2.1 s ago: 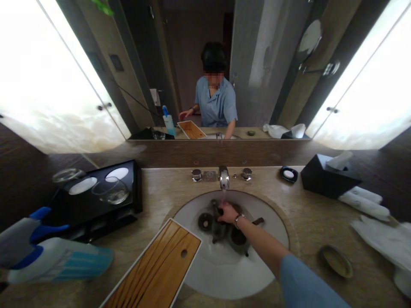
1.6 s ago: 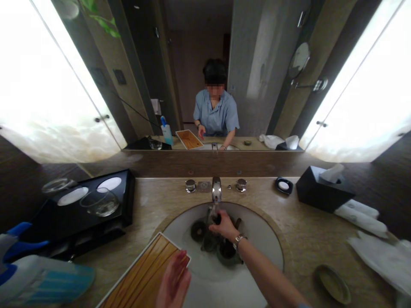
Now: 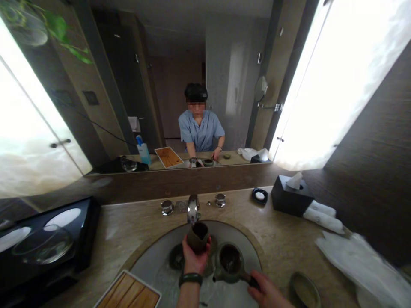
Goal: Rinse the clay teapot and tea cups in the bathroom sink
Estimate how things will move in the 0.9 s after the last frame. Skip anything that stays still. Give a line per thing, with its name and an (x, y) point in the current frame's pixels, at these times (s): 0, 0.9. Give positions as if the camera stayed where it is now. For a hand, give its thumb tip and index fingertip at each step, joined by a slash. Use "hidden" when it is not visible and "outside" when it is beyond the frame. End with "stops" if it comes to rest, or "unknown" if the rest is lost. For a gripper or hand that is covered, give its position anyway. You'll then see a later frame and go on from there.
dark clay tea pitcher: (198, 236) (173, 258)
left hand: (191, 234)/(200, 232) (181, 258)/(165, 245)
right hand: (250, 291)/(248, 275) (254, 290)/(251, 290)

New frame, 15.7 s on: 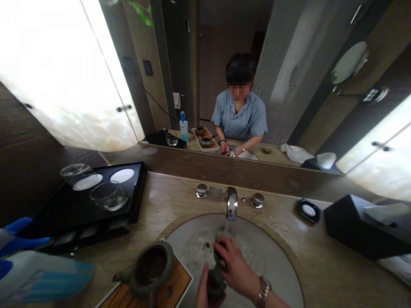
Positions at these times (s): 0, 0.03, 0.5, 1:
dark clay tea strainer: (220, 254) (221, 257) (226, 252) (233, 231)
clay teapot lid: (216, 283) (217, 285) (225, 269) (217, 230)
left hand: (210, 260)/(221, 267) (210, 260)/(221, 267) (218, 248)/(224, 248) (221, 222)/(217, 222)
right hand: (223, 272)/(211, 248) (225, 276)/(212, 250) (236, 248)/(230, 236) (239, 223)/(234, 226)

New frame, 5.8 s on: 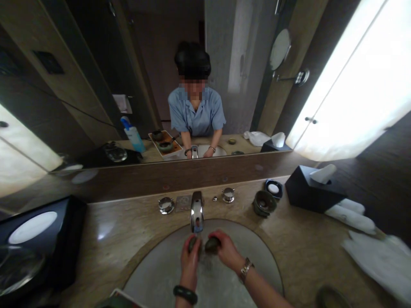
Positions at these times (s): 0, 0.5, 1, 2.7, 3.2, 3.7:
small clay tea cup: (212, 246) (271, 246) (308, 257) (203, 244) (204, 233) (195, 246)
small clay tea cup: (192, 246) (245, 288) (316, 306) hidden hidden hidden
left hand: (197, 241)/(193, 237) (255, 291)/(243, 269) outside/(318, 307) unknown
right hand: (216, 248)/(207, 240) (276, 249)/(265, 238) (317, 274)/(303, 252) (199, 241)/(199, 234) (205, 241)/(200, 231) (195, 244)/(192, 235)

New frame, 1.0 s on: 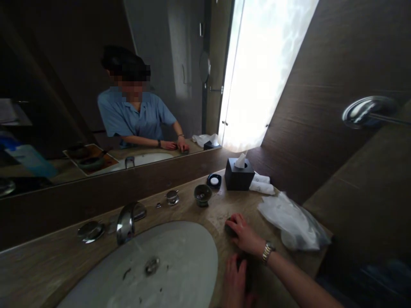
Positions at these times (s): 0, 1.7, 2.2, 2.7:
small clay tea cup: (231, 228) (142, 257) (143, 245) (131, 263)
right hand: (236, 238)/(228, 225) (136, 256)/(139, 249) (144, 253)/(139, 245) (130, 260)/(128, 253)

